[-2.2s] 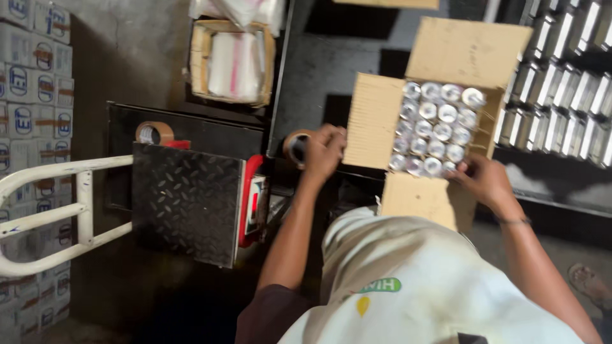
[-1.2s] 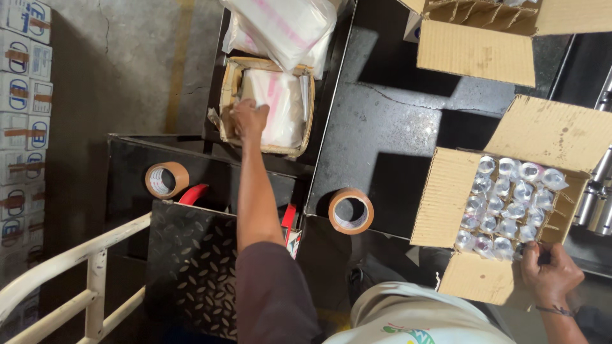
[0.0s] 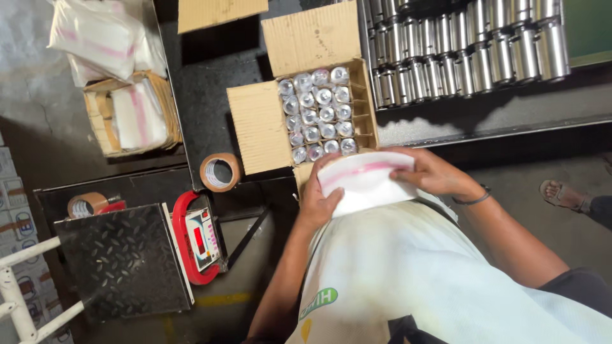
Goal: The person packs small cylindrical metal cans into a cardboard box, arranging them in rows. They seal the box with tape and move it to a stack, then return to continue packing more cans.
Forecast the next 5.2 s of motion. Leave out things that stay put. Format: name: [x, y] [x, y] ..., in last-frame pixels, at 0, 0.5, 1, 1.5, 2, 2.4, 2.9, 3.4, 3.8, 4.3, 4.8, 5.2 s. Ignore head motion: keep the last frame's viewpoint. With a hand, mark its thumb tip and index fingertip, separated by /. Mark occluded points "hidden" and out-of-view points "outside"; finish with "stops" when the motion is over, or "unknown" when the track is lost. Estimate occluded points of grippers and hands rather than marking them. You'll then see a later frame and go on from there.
bundle of pink-striped plastic bags: [368, 182] [343, 143] [357, 237] [364, 192] [342, 139] [349, 128] [335, 122] [327, 148] [316, 173] [334, 154] [358, 162] [343, 131]
shiny metal cylinder: [554, 51] [554, 51] [554, 51] [554, 51] [554, 51] [554, 51] [542, 54] [371, 153] [365, 144] stops
clear plastic bag: hidden hidden hidden hidden hidden [379, 135] [356, 109] [367, 154] [365, 144] stops
clear plastic bag: hidden hidden hidden hidden hidden hidden hidden hidden hidden hidden [378, 160] [348, 116]
left hand: [340, 195]/[337, 164] [319, 122]/[320, 102] [357, 181]/[359, 188] [368, 166]/[373, 171] [338, 116]/[342, 114] [359, 124]/[358, 121] [344, 118]/[337, 119] [340, 124]/[343, 127] [323, 150]/[324, 148] [328, 134]/[328, 125] [368, 136]/[366, 135] [350, 126]/[346, 122]
right hand: [396, 178]/[379, 155] [374, 164]/[367, 157] [344, 175]/[337, 154] [339, 163]/[335, 152] [354, 129]/[356, 121] [387, 137]/[391, 129] [508, 76]/[527, 78] [371, 138]/[361, 135] [364, 155]/[360, 136] [351, 142]/[356, 134] [378, 142]/[378, 115] [475, 89]/[482, 97]

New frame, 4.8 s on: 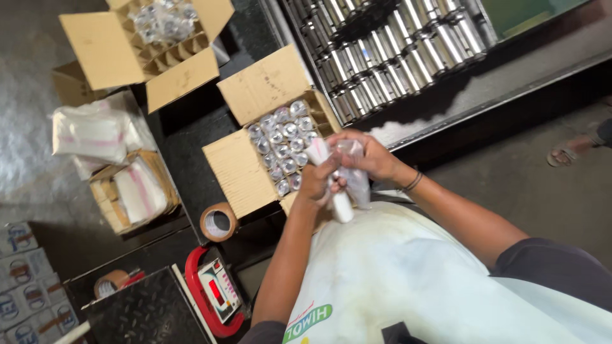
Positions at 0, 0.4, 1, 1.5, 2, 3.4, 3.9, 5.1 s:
bundle of pink-striped plastic bags: [330, 180] [308, 155] [306, 195] [307, 185] [325, 179] [311, 196] [316, 154] [305, 196]
shiny metal cylinder: [471, 36] [469, 40] [338, 148] hidden hidden [335, 147] stops
shiny metal cylinder: hidden hidden hidden [469, 37] [469, 37] [331, 131] stops
shiny metal cylinder: hidden hidden hidden hidden hidden [469, 35] [469, 35] [323, 116]
clear plastic bag: [354, 172] [314, 140] [328, 145] hidden hidden [335, 147] stops
clear plastic bag: hidden hidden hidden hidden [347, 169] [331, 128] [328, 134] [328, 134]
clear plastic bag: hidden hidden hidden hidden hidden hidden [347, 153] [315, 112]
left hand: [339, 152]/[337, 152] [318, 148]/[315, 145] [302, 162]/[307, 166] [304, 168]/[306, 159] [336, 155]/[326, 156] [311, 177]/[312, 168] [331, 156]/[321, 150] [295, 164]/[299, 167]
right hand: [347, 156]/[340, 131] [425, 82]/[435, 87] [338, 158]/[333, 145] [318, 160]/[317, 148] [358, 149]/[355, 120] [322, 136]/[323, 129] [345, 157]/[343, 141] [326, 125]/[326, 115]

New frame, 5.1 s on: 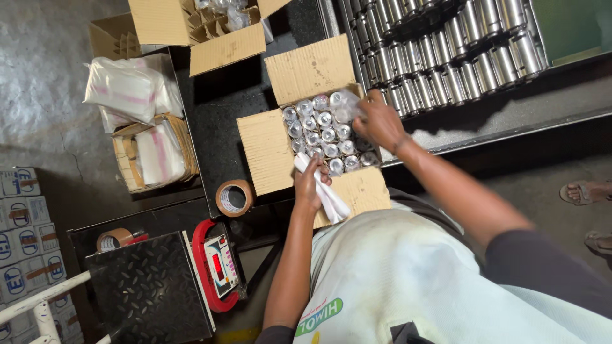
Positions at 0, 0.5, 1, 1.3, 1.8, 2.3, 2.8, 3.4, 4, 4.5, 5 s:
cardboard box with dividers: [329, 134] [329, 134] [329, 134] [329, 134] [329, 134] [329, 134] [329, 134] [329, 134] [329, 134] [332, 137] [321, 175]
bundle of pink-striped plastic bags: [321, 188] [329, 186] [341, 150] [312, 150] [334, 168] [336, 159] [349, 166] [334, 148] [311, 196] [312, 195] [260, 194]
shiny metal cylinder: [358, 112] [354, 114] [357, 115] [357, 115] [357, 115] [357, 115] [357, 115] [357, 115] [361, 115] [364, 116] [353, 169]
shiny metal cylinder: hidden hidden hidden hidden hidden [525, 58] [525, 58] [399, 137] [356, 102] [349, 101] [348, 154]
clear plastic bag: [348, 107] [354, 112] [357, 115] [357, 115] [357, 115] [357, 115] [357, 115] [357, 115] [361, 115] [364, 116] [353, 169]
clear plastic bag: hidden hidden [368, 155] [407, 94] [377, 77] [358, 123] [370, 167] [351, 133] [356, 101] [359, 99] [352, 151]
left hand: [317, 155]/[321, 159] [333, 166]/[335, 160] [353, 152]/[344, 150] [332, 147]/[326, 153] [356, 158]/[349, 160] [346, 135]/[343, 135] [364, 159]/[362, 149] [350, 144]/[347, 141] [315, 169]/[319, 174] [318, 185]/[314, 183] [292, 193]/[245, 175]
right hand: [356, 122]/[357, 112] [342, 131]/[352, 118] [373, 160]/[375, 139] [415, 123]/[422, 107] [399, 88]/[397, 87] [390, 121]/[378, 121] [372, 163]/[366, 131] [413, 134]/[402, 139] [355, 110]/[357, 93] [400, 147]/[388, 154] [350, 158]/[368, 115]

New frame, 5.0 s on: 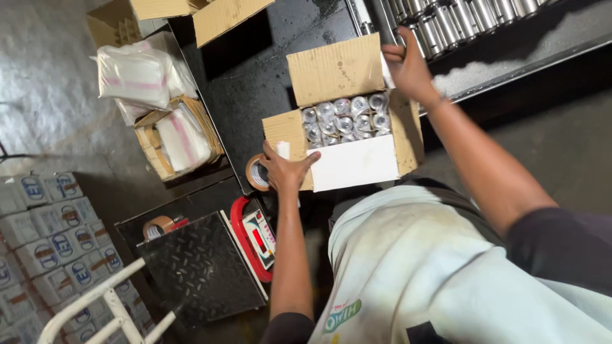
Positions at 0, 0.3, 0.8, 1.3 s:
bundle of pink-striped plastic bags: [285, 162] [292, 177] [332, 184] [337, 172]
brown tape roll: [260, 172] [260, 172] [260, 172] [342, 107]
left hand: [318, 157]/[267, 145] [325, 155]/[306, 134] [366, 158]/[351, 137] [370, 143]/[356, 133]
right hand: [377, 109]/[392, 56] [366, 170]/[363, 140] [354, 148]/[343, 129] [357, 104]/[344, 104]

